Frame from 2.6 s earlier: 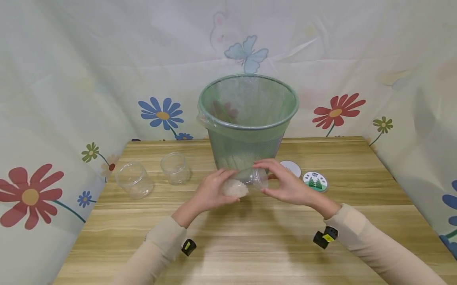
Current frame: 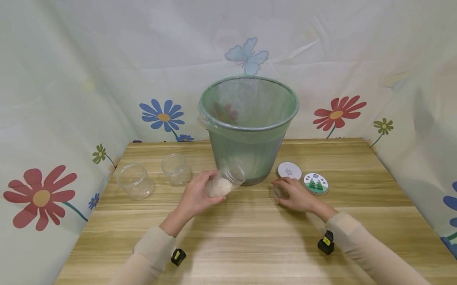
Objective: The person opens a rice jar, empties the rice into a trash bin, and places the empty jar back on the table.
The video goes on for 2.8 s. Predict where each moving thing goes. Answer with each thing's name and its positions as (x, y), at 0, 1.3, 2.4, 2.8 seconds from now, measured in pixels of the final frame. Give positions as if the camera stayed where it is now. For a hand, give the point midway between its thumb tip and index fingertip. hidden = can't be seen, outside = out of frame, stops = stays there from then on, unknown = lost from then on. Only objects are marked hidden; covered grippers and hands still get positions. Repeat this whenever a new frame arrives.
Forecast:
clear plastic jar of rice: (226, 181) (215, 176) (184, 151) hidden
left hand: (225, 184) (213, 181) (186, 156) unknown
right hand: (277, 189) (281, 178) (296, 138) unknown

